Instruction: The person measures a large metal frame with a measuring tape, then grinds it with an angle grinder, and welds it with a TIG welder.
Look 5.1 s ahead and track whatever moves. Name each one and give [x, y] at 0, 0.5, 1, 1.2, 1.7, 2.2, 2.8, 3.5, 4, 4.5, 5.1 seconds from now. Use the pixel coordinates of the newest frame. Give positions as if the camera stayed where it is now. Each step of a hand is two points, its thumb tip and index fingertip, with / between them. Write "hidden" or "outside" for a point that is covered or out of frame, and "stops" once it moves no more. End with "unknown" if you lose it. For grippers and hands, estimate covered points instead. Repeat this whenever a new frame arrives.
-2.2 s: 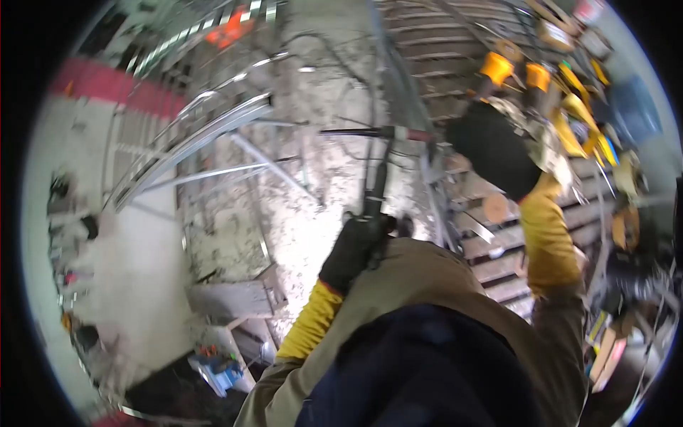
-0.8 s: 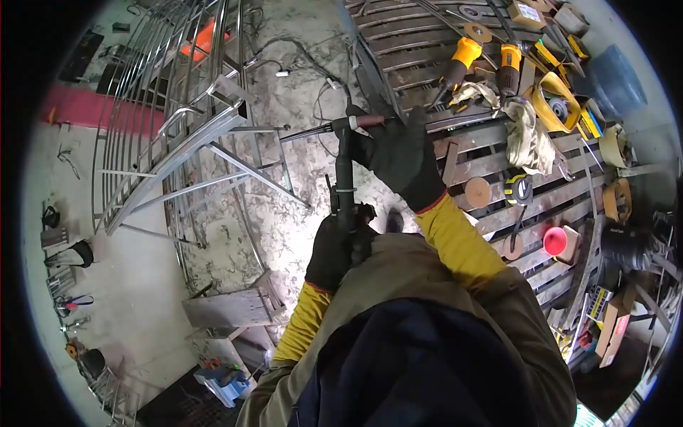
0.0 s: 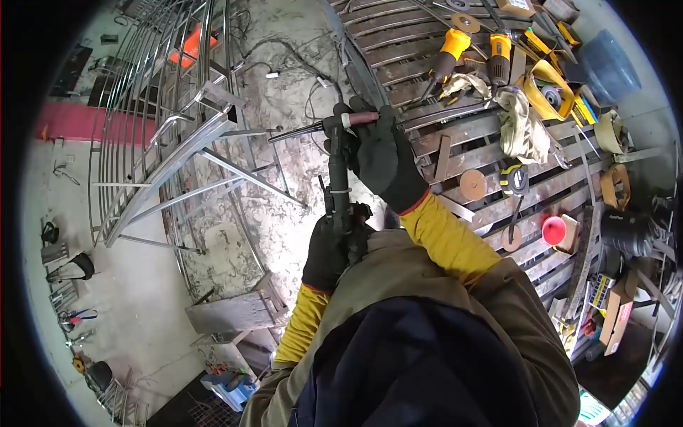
black TIG welding torch: [338, 179] [338, 181] [338, 181] [338, 180] [337, 181] [338, 182] [338, 180] [312, 181] [310, 182] [315, 187] [305, 198]
left hand: [356, 229]/[361, 215] [352, 221]/[363, 212] [357, 231]/[360, 215] [358, 229]/[361, 214] [357, 223]/[364, 213] [357, 234]/[359, 214] [359, 234]/[360, 213] [258, 201]/[309, 221] [292, 208]/[303, 210] [294, 202]/[307, 214] [298, 216]/[312, 218]
right hand: [391, 110]/[351, 102] [395, 110]/[353, 104] [393, 109]/[352, 106] [392, 109]/[352, 105] [391, 110]/[350, 109] [395, 106]/[350, 108] [393, 108]/[352, 107] [324, 173]/[333, 108] [322, 179]/[322, 120] [324, 183]/[318, 131] [312, 196]/[301, 160]

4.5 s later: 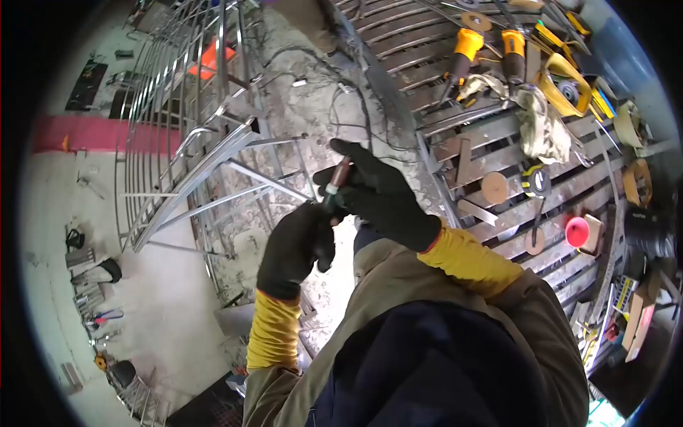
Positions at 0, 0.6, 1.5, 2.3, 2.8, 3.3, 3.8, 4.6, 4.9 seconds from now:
black TIG welding torch: [335, 197] [327, 208] [339, 178] [198, 262] [147, 321] [141, 306] [160, 295] [159, 263] [167, 264]
short flat steel piece: [477, 211] [477, 211] [477, 211] hidden hidden [157, 183] [162, 186] [168, 184] [168, 189]
left hand: [315, 212]/[328, 224] [320, 225]/[335, 227] [377, 246]/[383, 227] [224, 263]/[227, 254] [158, 311]/[159, 302] [151, 294]/[156, 285] [167, 281]/[176, 274] [166, 258]/[170, 253] [172, 261]/[176, 257]
right hand: [343, 194]/[335, 144] [332, 206]/[322, 172] [363, 178]/[364, 144] [473, 213]/[473, 196] [305, 188]/[302, 171] [161, 191]/[160, 186] [163, 192]/[164, 188] stops

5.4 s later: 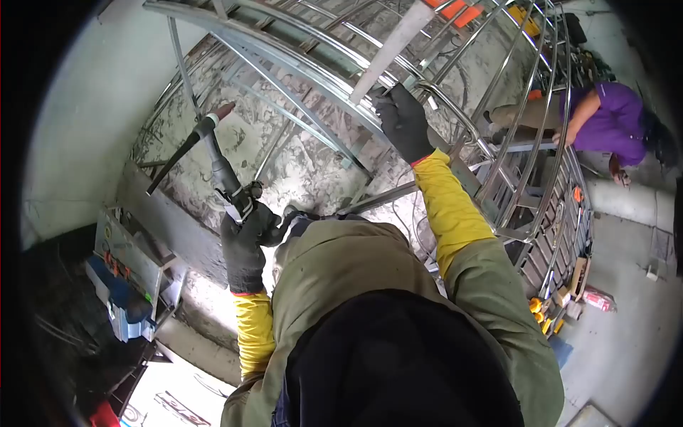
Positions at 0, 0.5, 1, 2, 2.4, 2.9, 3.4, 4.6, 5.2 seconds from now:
black TIG welding torch: [224, 173] [251, 157] [212, 54] outside outside outside outside outside outside
short flat steel piece: [384, 92] [393, 90] [401, 86] [392, 87] [391, 89] [388, 92] [387, 91] hidden hidden
left hand: [258, 208]/[261, 191] [284, 199]/[283, 181] [242, 97]/[240, 86] [324, 3]/outside outside outside outside outside outside

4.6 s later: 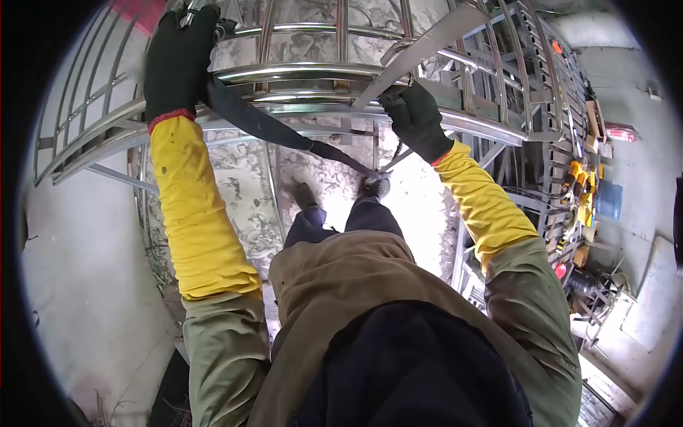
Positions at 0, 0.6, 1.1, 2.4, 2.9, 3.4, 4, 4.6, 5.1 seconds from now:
black TIG welding torch: [195, 13] [193, 19] [200, 49] stops
left hand: [203, 17]/[194, 21] [207, 32]/[201, 7] [211, 40]/[193, 29] [357, 91]/[361, 59] [373, 104]/[365, 63] [357, 103]/[347, 73] [339, 109]/[336, 80] [360, 104]/[354, 65] [373, 100]/[371, 71]
right hand: [384, 101]/[386, 95] [389, 102]/[388, 90] [381, 128]/[384, 106] [385, 104]/[382, 90] [385, 111]/[379, 92] [387, 112]/[382, 91] [386, 112]/[378, 94] [385, 109]/[376, 94] [381, 103]/[382, 86]

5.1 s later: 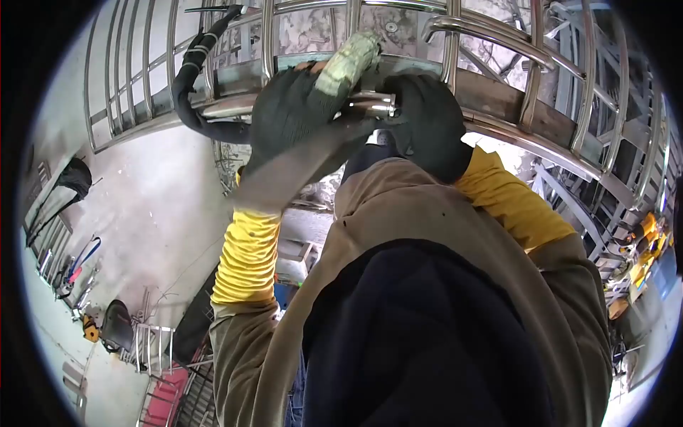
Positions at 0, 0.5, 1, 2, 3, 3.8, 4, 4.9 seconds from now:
short flat steel piece: [396, 105] [396, 92] [396, 93] hidden hidden [378, 132] [376, 133] [378, 116]
left hand: [361, 120]/[353, 89] [388, 122]/[349, 96] [382, 126]/[364, 81] [336, 128]/[321, 75] [354, 127]/[350, 79] [346, 140]/[352, 88] [345, 140]/[355, 91] [343, 137]/[357, 71]
right hand: [389, 109]/[389, 90] [394, 113]/[395, 99] [390, 111]/[396, 97] [383, 119]/[386, 97] [383, 123]/[377, 104] [390, 118]/[384, 98] [394, 121]/[387, 96] [387, 107]/[389, 91]

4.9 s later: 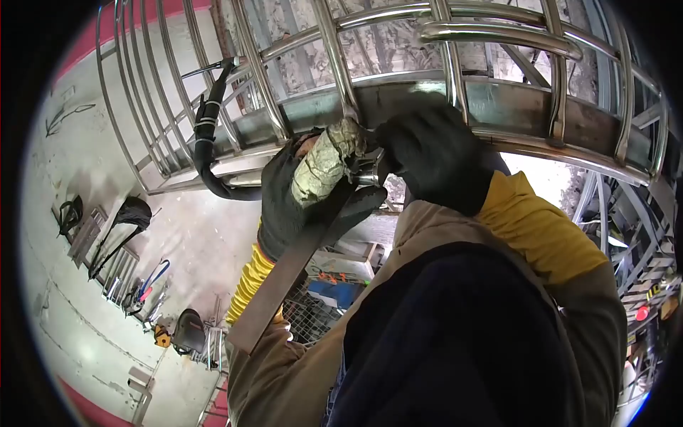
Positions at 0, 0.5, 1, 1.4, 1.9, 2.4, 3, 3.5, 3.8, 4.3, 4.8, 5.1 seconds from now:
short flat steel piece: [381, 167] [382, 160] [383, 154] [386, 147] [386, 142] [380, 146] [382, 147] [389, 166] [388, 170] [388, 168] [386, 157] [385, 143]
left hand: [355, 188]/[341, 134] [367, 194]/[358, 140] [379, 187]/[363, 141] [376, 192]/[361, 154] [365, 180]/[358, 140] [361, 181]/[350, 156] [370, 184]/[365, 143] [350, 196]/[346, 158] [351, 191]/[342, 147] [353, 192]/[336, 146] [278, 176]/[243, 130] [165, 138]/[166, 118]
right hand: [390, 152]/[386, 137] [389, 154]/[388, 134] [398, 154]/[391, 130] [401, 153]/[392, 124] [404, 150]/[395, 123] [399, 154]/[393, 128] [396, 153]/[387, 128] [394, 152]/[389, 134] [393, 151]/[388, 136] [393, 155]/[387, 135] [396, 146]/[388, 130] [401, 152]/[387, 129]

